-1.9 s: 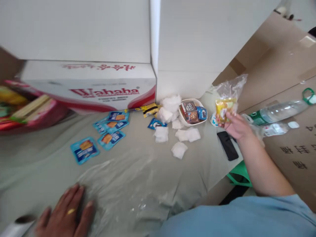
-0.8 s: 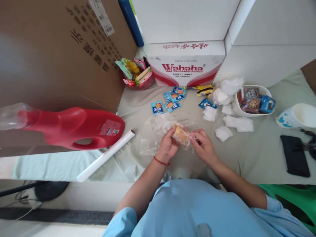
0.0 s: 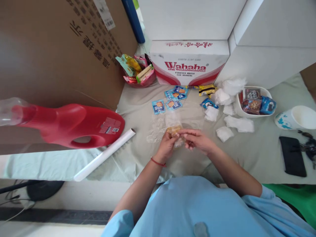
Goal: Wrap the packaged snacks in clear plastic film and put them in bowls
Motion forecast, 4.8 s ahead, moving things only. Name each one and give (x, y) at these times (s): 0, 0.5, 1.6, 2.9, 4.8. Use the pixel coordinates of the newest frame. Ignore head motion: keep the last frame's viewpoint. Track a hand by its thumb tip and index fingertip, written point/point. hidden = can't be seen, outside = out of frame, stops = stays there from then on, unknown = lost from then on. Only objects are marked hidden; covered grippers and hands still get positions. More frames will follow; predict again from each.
yellow snack packets in clear film: (174, 132) (183, 141) hidden (259, 94) hidden
left hand: (181, 134)/(177, 131) (187, 139)/(186, 136) (173, 136)/(172, 126) (173, 136)/(172, 126) unknown
right hand: (182, 134)/(178, 134) (183, 123)/(182, 124) unknown

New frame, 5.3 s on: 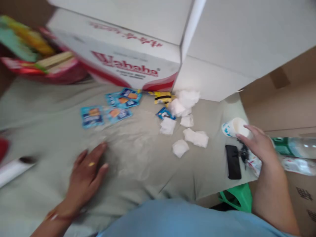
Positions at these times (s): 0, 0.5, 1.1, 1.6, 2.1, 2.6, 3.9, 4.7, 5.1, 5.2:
white and blue paper cup: (235, 128) (224, 111) stops
clear plastic film sheet: (126, 158) (126, 158) (126, 158) (121, 177) (118, 177) (116, 179) stops
light blue snack packet: (92, 117) (92, 117) (92, 117) (92, 117) (123, 112) (127, 111) stops
folded wad of plastic film: (180, 148) (180, 148) (180, 148) (180, 148) (180, 148) (180, 148) (180, 148) (185, 117) (184, 118) (184, 121)
folded wad of plastic film: (167, 126) (167, 126) (167, 126) (167, 126) (167, 126) (167, 126) (193, 110) hidden hidden hidden
long wad of plastic film: (196, 138) (196, 138) (196, 138) (196, 138) (196, 138) (196, 138) (196, 138) (195, 110) (195, 112) (193, 115)
crumpled bunch of plastic film: (184, 103) (184, 103) (184, 103) (184, 103) (184, 103) (203, 111) (201, 105) stops
left hand: (106, 163)/(108, 145) (110, 176)/(111, 159) (80, 196)/(82, 176) (104, 174)/(106, 156) (100, 186)/(101, 167) (98, 186)/(101, 167) stops
right hand: (240, 133)/(242, 127) (221, 116)/(226, 108) (150, 183)/(147, 166) (95, 129)/(95, 119) (132, 109)/(132, 98) (175, 100)/(178, 100) (194, 103)/(192, 101) (181, 117)/(201, 110) (184, 122)/(201, 113) (190, 126)/(202, 117)

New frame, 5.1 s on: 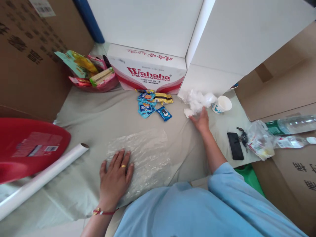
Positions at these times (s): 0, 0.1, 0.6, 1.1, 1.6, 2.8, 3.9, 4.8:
translucent pink bowl: (96, 82) (96, 82) (96, 82) (87, 99) (132, 98) hidden (215, 133) (215, 133)
bunch of assorted snack packets: (88, 71) (88, 71) (88, 71) (84, 90) (135, 97) (150, 105) stops
right hand: (190, 115)/(203, 107) (195, 117)/(204, 110) (129, 109)/(123, 107) (102, 108)/(102, 113) (144, 108)/(151, 110) unknown

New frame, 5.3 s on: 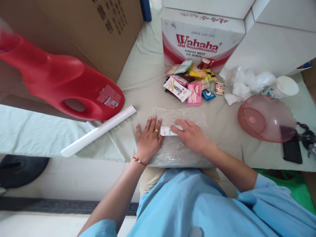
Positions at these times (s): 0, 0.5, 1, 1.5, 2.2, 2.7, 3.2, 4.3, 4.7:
clear plastic film sheet: (179, 140) (179, 140) (179, 140) (179, 140) (179, 140) (179, 140) (177, 138) (176, 121) (176, 121)
white biscuit stick packet: (177, 89) (177, 89) (174, 88) (176, 135) (176, 131) (175, 132) (177, 131) (177, 131) (180, 130)
left hand: (163, 133)/(162, 119) (161, 130)/(162, 119) (161, 130)/(161, 119) (161, 131)/(162, 119) (161, 130)/(162, 119) (158, 131)/(159, 120) (149, 147)/(159, 138) (153, 135)/(160, 128) (172, 130)/(178, 124)
right hand: (179, 135)/(171, 128) (179, 138)/(173, 132) (184, 92)/(181, 89) (183, 132)/(181, 127) (176, 138)/(174, 128) (179, 142)/(174, 130) (193, 158)/(188, 158) (188, 111)/(184, 110) (176, 112)/(176, 110)

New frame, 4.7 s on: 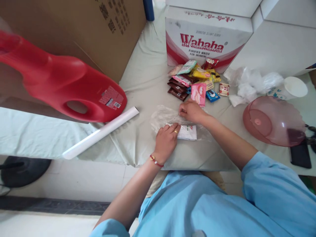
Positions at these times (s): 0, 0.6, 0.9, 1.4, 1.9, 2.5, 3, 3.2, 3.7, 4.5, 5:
clear plastic film sheet: (179, 123) (181, 126) (181, 129) (182, 131) (183, 131) (187, 130) (185, 131) (184, 130) (181, 126) (182, 136) (271, 115)
white biscuit stick packet: (183, 132) (183, 132) (182, 130) (181, 131) (180, 131) (182, 129) (183, 130) (182, 129) (182, 126) (182, 136) (271, 115)
left hand: (175, 132)/(181, 126) (175, 132)/(180, 128) (168, 134)/(173, 134) (158, 128)/(161, 129) (164, 129)/(161, 127) (179, 139)/(180, 130) (181, 142)/(181, 128) (181, 142)/(182, 128) (177, 147)/(182, 132) (179, 137)/(168, 128) (174, 139)/(168, 134)
right hand: (179, 113)/(179, 112) (179, 118)/(177, 118) (181, 137)/(172, 135) (179, 138)/(170, 136) (177, 141)/(170, 137) (184, 148)/(179, 147) (202, 134)/(202, 133) (198, 128)/(198, 129) (180, 135)/(177, 130) (187, 133)/(181, 133) (279, 117)/(276, 109)

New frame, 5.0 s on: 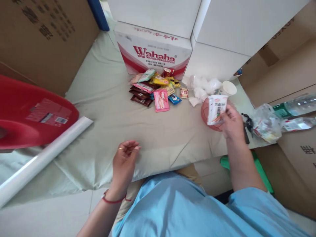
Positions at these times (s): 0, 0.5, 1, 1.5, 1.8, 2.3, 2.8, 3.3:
clear plastic film sheet: (217, 109) (212, 115) (211, 116) stops
white biscuit stick packet: (217, 109) (212, 115) (211, 116) stops
folded wad of plastic film: (195, 101) (195, 101) (192, 99) (174, 129) (158, 148) (160, 148) stops
left hand: (140, 145)/(134, 142) (128, 154)/(130, 152) (130, 155)/(133, 153) (136, 151)/(137, 151) (159, 146)/(156, 149) (154, 148)/(149, 151) (144, 151)/(138, 152) (158, 152)/(156, 154)
right hand: (218, 110)/(217, 104) (217, 106)/(215, 106) (194, 101)/(193, 100) (178, 130)/(176, 131) (167, 148)/(161, 148) (177, 145)/(173, 141) (173, 147)/(170, 148) (162, 166)/(155, 167)

